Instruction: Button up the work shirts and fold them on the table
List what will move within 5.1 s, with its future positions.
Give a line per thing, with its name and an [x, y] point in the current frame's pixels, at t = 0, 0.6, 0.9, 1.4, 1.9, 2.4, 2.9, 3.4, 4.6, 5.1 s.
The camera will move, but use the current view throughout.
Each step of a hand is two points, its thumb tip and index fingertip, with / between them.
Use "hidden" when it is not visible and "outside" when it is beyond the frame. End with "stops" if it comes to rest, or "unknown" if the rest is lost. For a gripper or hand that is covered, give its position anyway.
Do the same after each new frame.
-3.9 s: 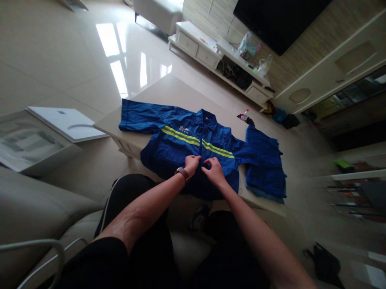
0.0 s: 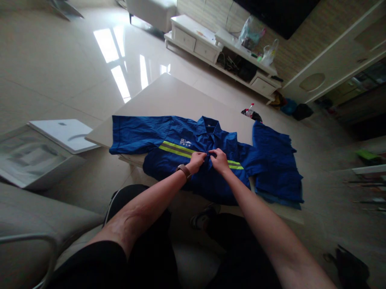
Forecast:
left hand: [207, 155]/[206, 158] [207, 153]/[206, 157] [209, 153]/[205, 157] [208, 154]/[208, 155] [208, 153]/[207, 156] [207, 154]/[209, 156] [205, 157]/[204, 155] [211, 158]/[207, 158] [203, 153]/[203, 152] [209, 151]/[210, 143]
right hand: [212, 156]/[208, 152] [204, 161]/[207, 153] [204, 159]/[208, 153] [206, 158]/[209, 153] [206, 159]/[209, 153] [210, 157]/[211, 155] [212, 156]/[210, 156] [213, 156]/[212, 156] [219, 150]/[220, 152] [216, 160]/[221, 166]

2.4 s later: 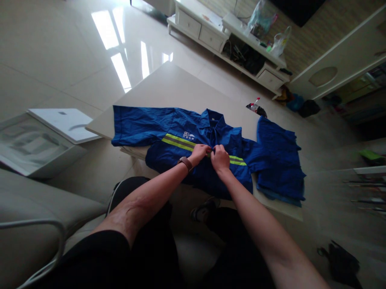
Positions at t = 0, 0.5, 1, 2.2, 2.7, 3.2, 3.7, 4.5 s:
blue work shirt with yellow reflective stripes: [206, 165] [209, 165] [211, 166] [212, 162] [211, 168] [212, 175] stops
left hand: [210, 149]/[212, 150] [208, 152]/[207, 150] [213, 153]/[210, 153] [206, 148]/[206, 146] [212, 145]/[213, 137] [215, 142]/[215, 145] stops
right hand: [213, 152]/[213, 150] [215, 151]/[213, 151] [216, 151]/[215, 151] [222, 145]/[223, 147] [219, 155]/[225, 161] [216, 148]/[219, 144] [219, 146]/[219, 148] [216, 143]/[217, 145]

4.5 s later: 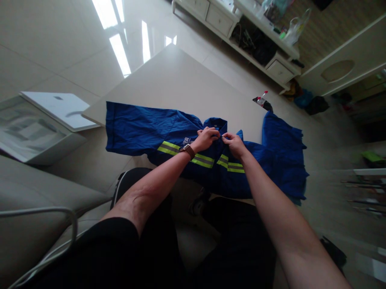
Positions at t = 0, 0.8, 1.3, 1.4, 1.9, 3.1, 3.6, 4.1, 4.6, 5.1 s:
blue work shirt with yellow reflective stripes: [213, 171] [214, 170] [203, 159] [204, 149] [209, 138] [218, 118] [221, 120] [222, 118] stops
left hand: [216, 138]/[219, 140] [209, 156]/[207, 140] [206, 145]/[206, 133] [208, 133]/[207, 121] [201, 159]/[200, 146] [209, 143]/[206, 131] [207, 147]/[204, 139] [200, 160]/[200, 154] [196, 168]/[201, 161] [202, 169]/[198, 173]
right hand: [220, 138]/[221, 139] [250, 128]/[251, 129] [211, 162]/[214, 151] [214, 148]/[216, 139] [212, 169]/[212, 158] unknown

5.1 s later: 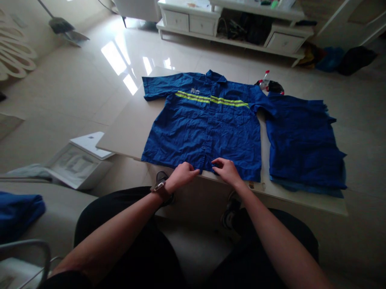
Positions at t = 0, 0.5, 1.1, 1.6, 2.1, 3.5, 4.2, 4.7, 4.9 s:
left hand: [198, 172]/[195, 176] [196, 168]/[200, 177] [197, 172]/[191, 174] [197, 167]/[195, 173] [203, 168]/[201, 168] [206, 167]/[208, 168] [207, 167]/[206, 165] [210, 166]/[208, 167] [208, 166]/[207, 164]
right hand: [213, 168]/[211, 164] [211, 166]/[208, 165] [209, 166]/[208, 164] [207, 166]/[208, 165] [207, 165]/[207, 163] [206, 162]/[211, 165] stops

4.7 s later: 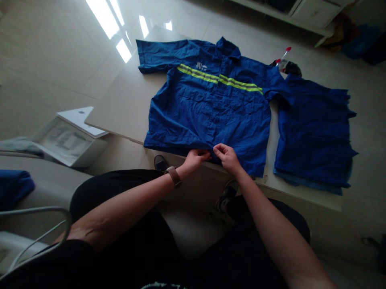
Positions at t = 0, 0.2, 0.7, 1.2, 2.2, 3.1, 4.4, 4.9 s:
blue work shirt with yellow reflective stripes: [215, 97] [217, 99] [216, 99] [216, 99] [215, 100] [216, 102] [214, 106] [214, 107]
left hand: [214, 155]/[211, 155] [211, 155]/[209, 152] [214, 151]/[211, 152] [214, 149]/[210, 149] [216, 171]/[213, 188] [206, 160]/[201, 164] [205, 153]/[208, 148] [206, 151]/[207, 149]
right hand: [213, 148]/[213, 152] [212, 148]/[213, 152] [216, 145]/[215, 149] [215, 147]/[215, 150] [207, 153]/[209, 155] [215, 151]/[216, 142] [208, 152]/[210, 150] [214, 152]/[213, 152]

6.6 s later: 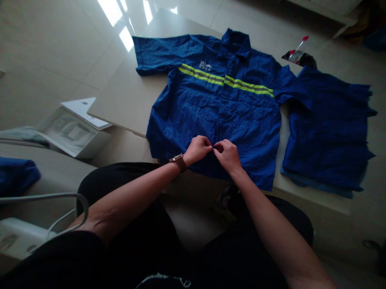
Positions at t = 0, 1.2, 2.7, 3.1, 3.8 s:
blue work shirt with yellow reflective stripes: [221, 100] [220, 102] [223, 102] [220, 110] [221, 115]
left hand: [210, 148]/[211, 149] [209, 151]/[212, 149] [212, 155]/[214, 138] [211, 149]/[211, 144] [213, 147]/[214, 141]

